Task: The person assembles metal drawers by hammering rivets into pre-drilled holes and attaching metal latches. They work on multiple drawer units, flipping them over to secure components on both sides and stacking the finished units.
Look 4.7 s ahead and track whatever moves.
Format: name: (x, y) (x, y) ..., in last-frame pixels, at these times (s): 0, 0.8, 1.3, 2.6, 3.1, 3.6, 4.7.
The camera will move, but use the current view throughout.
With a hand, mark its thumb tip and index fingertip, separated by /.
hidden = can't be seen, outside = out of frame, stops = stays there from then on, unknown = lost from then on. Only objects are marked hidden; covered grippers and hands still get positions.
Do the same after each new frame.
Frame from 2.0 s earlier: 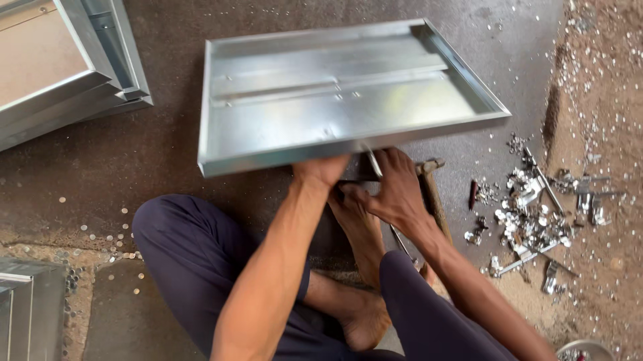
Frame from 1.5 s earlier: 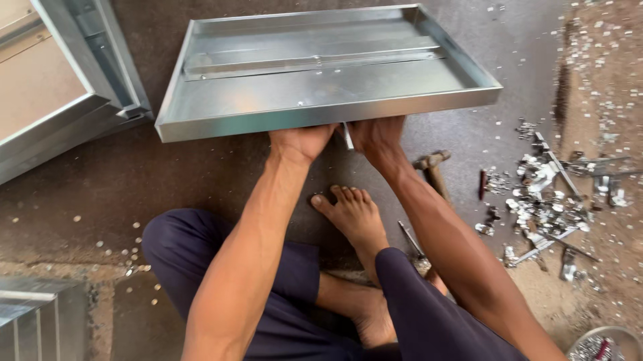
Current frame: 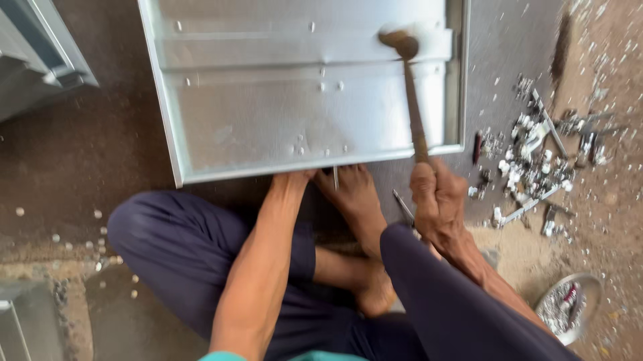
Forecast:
metal drawer panel with latch: (311, 70) (307, 67) (350, 77) (361, 62) (356, 50) (390, 73) hidden
wooden-handled hammer: (414, 105) (379, 138) (473, 100) (413, 112) (435, 147) (451, 172) hidden
left hand: (294, 117)/(299, 114) (301, 114)/(298, 109) (347, 145)/(342, 135) (317, 140)/(368, 100) (318, 133)/(369, 95) (331, 145)/(381, 99) outside
right hand: (419, 174)/(413, 191) (390, 180)/(391, 183) (425, 169)/(445, 160) (423, 161)/(418, 183) (389, 174)/(389, 173) (445, 199)/(437, 211) unknown

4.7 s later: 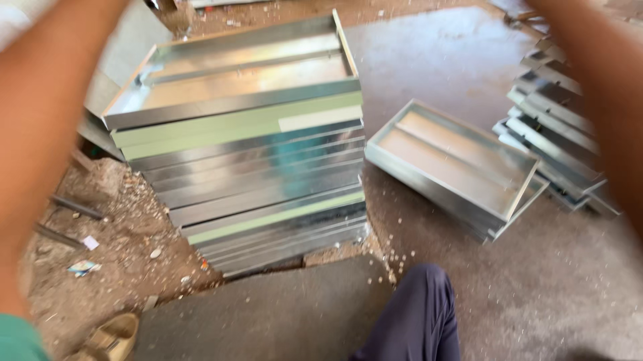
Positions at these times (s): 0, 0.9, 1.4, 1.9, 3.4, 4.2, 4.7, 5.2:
metal drawer panel with latch: hidden outside (246, 26) (244, 46) (359, 119) hidden hidden hidden
plain metal drawer panel: hidden hidden hidden hidden outside (598, 323) (526, 314) (534, 330)
dark metal anvil block: hidden hidden hidden hidden hidden (496, 320) outside hidden
left hand: (258, 54)/(228, 48) (64, 50)/(59, 34) (109, 91)/(96, 64) (104, 85)/(100, 73) outside (564, 254)/(552, 255) (460, 301)/(457, 292) outside
right hand: (359, 57)/(370, 29) (328, 8)/outside (355, 45)/(358, 19) (364, 47)/(374, 45) (619, 348)/(623, 340) (489, 340)/(515, 321) outside outside

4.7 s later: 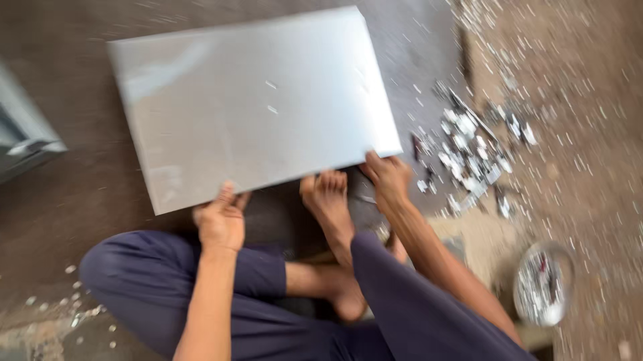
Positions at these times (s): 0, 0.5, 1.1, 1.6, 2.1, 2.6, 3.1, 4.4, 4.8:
plain metal drawer panel: (256, 105) (276, 106) stops
wooden-handled hammer: (377, 188) (377, 188) (377, 188) (381, 176) (468, 205) (472, 223) (404, 184) stops
sliding latch bolt with hasp: (502, 199) (502, 199) (502, 199) (502, 199) (502, 199) (502, 199) (502, 199) (489, 122) (384, 101)
small metal latch brackets: hidden (398, 198) (388, 187) (360, 183) (389, 176) (398, 177) (390, 188) (304, 127) (308, 119)
left hand: (232, 187)/(224, 177) (396, 189)/(388, 181) (402, 179)/(402, 163) (368, 174)/(370, 163) (387, 180)/(388, 171) (401, 177)/(402, 173) (400, 195)/(397, 182) (303, 143)/(301, 119) (307, 123)/(307, 106)
right hand: (374, 152)/(372, 149) (430, 189)/(437, 179) (428, 158)/(424, 161) (395, 195)/(401, 189) (444, 241)/(439, 229) (449, 241)/(455, 239) (483, 198)/(494, 198) (490, 148)/(477, 157) (382, 128)/(370, 129)

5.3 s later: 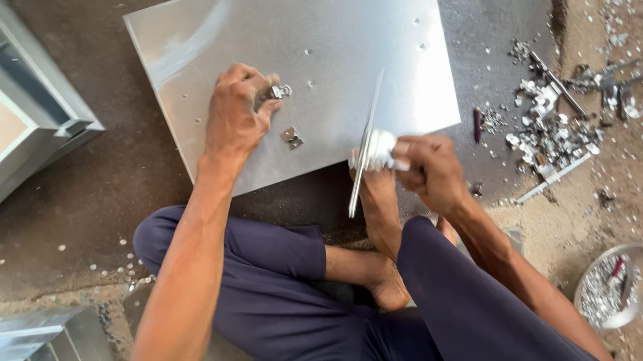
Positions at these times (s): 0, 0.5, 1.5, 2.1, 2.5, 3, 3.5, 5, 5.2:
sliding latch bolt with hasp: (370, 146) (321, 184) (321, 115) (304, 126) (299, 135) (293, 133) (311, 132) (281, 142) (280, 142)
small metal latch brackets: (278, 92) (310, 120) (347, 85) (311, 104) (303, 111) (298, 109) (304, 90) (285, 100) (284, 99)
small metal latch staple: (292, 138) (311, 144) (343, 154) (340, 135) (343, 130) (340, 129) (350, 127) stops
dark red marker pen: (477, 125) (477, 125) (477, 125) (477, 125) (477, 125) (477, 125) (477, 125) (326, 147) (326, 146)
left hand: (286, 101)/(282, 73) (293, 120)/(303, 109) (331, 159)/(325, 145) (305, 173)/(302, 155) (307, 160)/(304, 148) (300, 127)/(291, 116) (302, 101)/(283, 80) (309, 141)/(281, 83) (309, 141)/(281, 84)
right hand: (396, 150)/(388, 159) (348, 178)/(355, 192) (355, 139)/(339, 129) (338, 133)/(334, 123) (345, 137)/(324, 123) (349, 135)/(323, 124) (395, 131)/(390, 120) (320, 153)/(317, 143) (319, 154)/(317, 143)

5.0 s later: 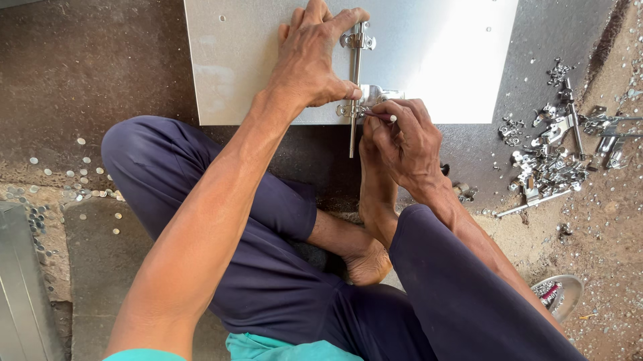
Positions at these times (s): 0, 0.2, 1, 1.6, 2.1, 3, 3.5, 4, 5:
dark red marker pen: (381, 116) (380, 115) (352, 118) (379, 42) (364, 44) (419, 98) (434, 116) (426, 109) (450, 136)
left hand: (360, 101)/(365, 19) (360, 100)/(364, 20) (357, 99)/(362, 21) (356, 99)/(364, 22) (347, 84)/(365, 25) (357, 82)/(348, 32) (362, 105)/(363, 84) (386, 117)/(389, 91) (367, 93)/(351, 43)
right hand: (374, 121)/(377, 108) (373, 121)/(377, 108) (351, 126)/(350, 114) (384, 46)/(385, 37) (363, 49)/(363, 38) (429, 101)/(412, 104) (426, 114)/(426, 107) (402, 121)/(404, 108) (426, 153)/(433, 131)

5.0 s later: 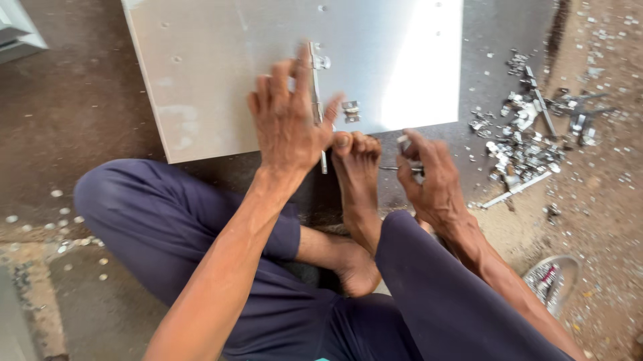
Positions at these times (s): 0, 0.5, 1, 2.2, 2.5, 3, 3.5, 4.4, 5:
wooden-handled hammer: (427, 201) (427, 201) (427, 201) (427, 201) (497, 259) (562, 269) outside outside outside
sliding latch bolt with hasp: (318, 105) (158, 99) (195, 101) stops
small metal latch brackets: (318, 62) (147, 36) (197, 57) stops
small metal latch staple: (352, 111) (393, 126) hidden (482, 158) stops
dark red marker pen: (406, 143) (435, 159) (476, 181) (476, 181) (476, 181) (476, 181) hidden hidden hidden
flat-headed metal punch: (390, 167) (390, 167) (390, 167) (418, 168) (418, 151) (378, 109) (371, 103) (402, 109) (408, 109)
left hand: (338, 105)/(314, 61) (133, 65)/(122, 29) (241, 127)/(261, 146) (389, 169)/(390, 152) (405, 143)/(405, 141) (362, 107)/(370, 96) (360, 104)/(368, 92) (386, 112)/(382, 99) (386, 107)/(387, 95)
right hand: (404, 155)/(408, 132) (397, 138)/(404, 126) (467, 132)/(456, 130) (449, 203)/(461, 192) (451, 253)/(469, 246) (458, 239)/(457, 215) (475, 220)/(471, 215) (472, 226)/(469, 206) (468, 224)/(463, 206)

